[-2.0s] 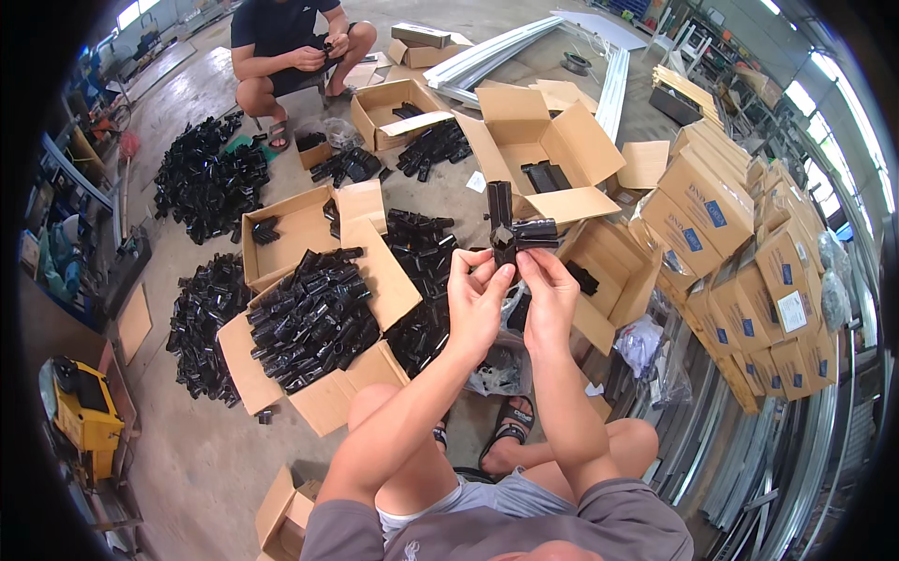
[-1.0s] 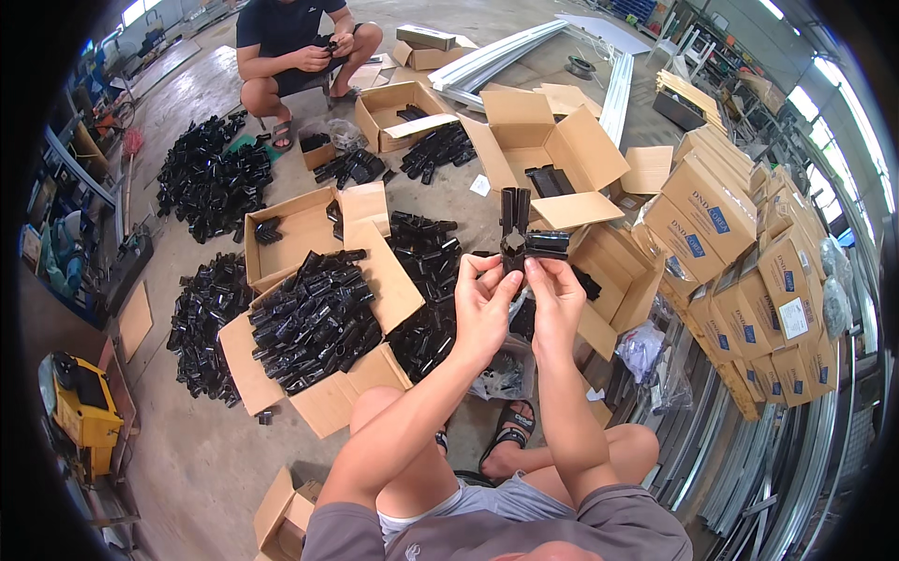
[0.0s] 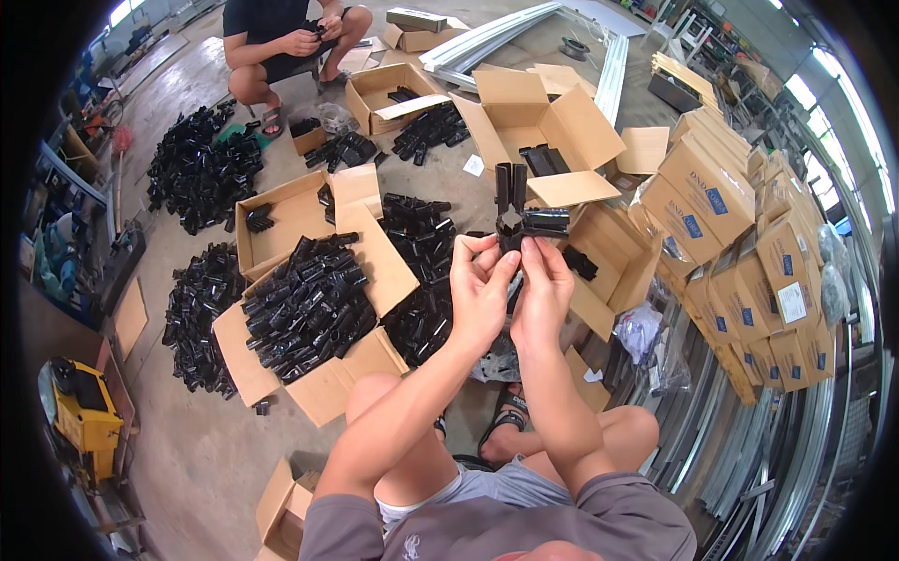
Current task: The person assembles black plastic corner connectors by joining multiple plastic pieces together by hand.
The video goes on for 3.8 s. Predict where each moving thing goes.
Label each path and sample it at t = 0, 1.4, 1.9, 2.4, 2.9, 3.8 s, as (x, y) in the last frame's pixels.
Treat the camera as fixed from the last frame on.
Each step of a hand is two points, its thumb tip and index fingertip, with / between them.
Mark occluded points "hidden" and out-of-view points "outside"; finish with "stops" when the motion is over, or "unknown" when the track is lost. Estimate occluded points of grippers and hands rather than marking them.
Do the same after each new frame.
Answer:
left hand: (513, 254)/(495, 244) (520, 250)/(502, 242) (494, 252)/(463, 249) (575, 361)/(569, 347) (567, 362)/(560, 354) (548, 340)/(556, 324)
right hand: (526, 245)/(527, 237) (535, 241)/(532, 230) (523, 259)/(519, 256) (556, 277)/(549, 278) (493, 261)/(498, 257) (516, 246)/(518, 247)

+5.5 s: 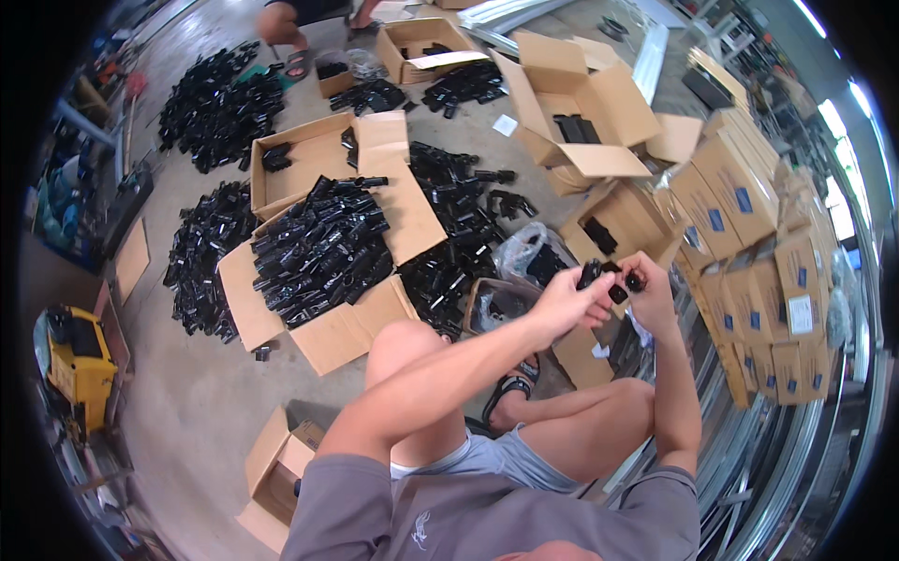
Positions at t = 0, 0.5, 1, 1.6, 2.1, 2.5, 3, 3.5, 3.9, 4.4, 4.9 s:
black connector half: (591, 275) (597, 241) (636, 303) (594, 209) (590, 221) (583, 225) (537, 174) (539, 166) (536, 179) (539, 193) (556, 223)
black connector half: (629, 282) (654, 263) (683, 302) (623, 229) (615, 239) (607, 237) (559, 182) (563, 173) (553, 170) (557, 188) (571, 219)
small black bolt: hidden hidden hidden hidden hidden hidden hidden hidden hidden (593, 214) (567, 220)
left hand: (610, 270)/(610, 286) (594, 231)/(605, 241) (630, 306)/(635, 300) (601, 254)/(601, 236) (602, 262)/(600, 242) (597, 259)/(591, 243) (558, 207)/(538, 192) (557, 197)/(538, 181) (560, 199)/(540, 175) (552, 216)/(539, 192) (550, 247)/(543, 233)
right hand: (618, 277)/(621, 270) (664, 243)/(667, 238) (655, 319)/(670, 255) (625, 236)/(631, 210) (617, 235)/(617, 221) (617, 233)/(612, 219) (545, 290)/(542, 289) (548, 269)/(549, 265) (551, 267)/(552, 261) (597, 223)/(603, 206) (581, 241)/(577, 221)

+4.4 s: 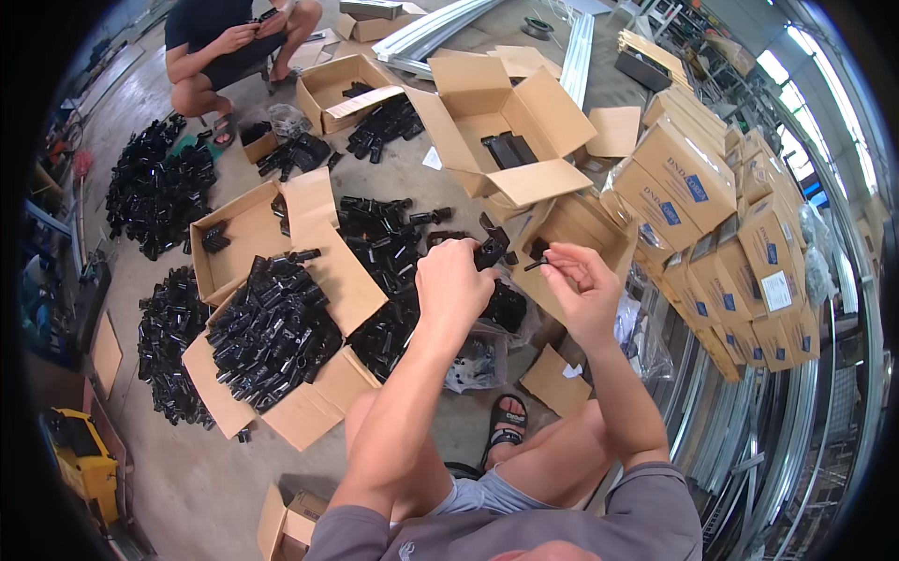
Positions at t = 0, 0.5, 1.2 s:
black connector half: (475, 248) (499, 274) (507, 281)
black connector half: (493, 240) (515, 268) (518, 275)
small black bolt: (535, 264) (508, 274) hidden
left hand: (492, 272)/(475, 247) (497, 301)/(487, 288) (499, 299)/(489, 280)
right hand: (540, 273)/(545, 253) (527, 292)/(518, 275) (534, 285)/(530, 270)

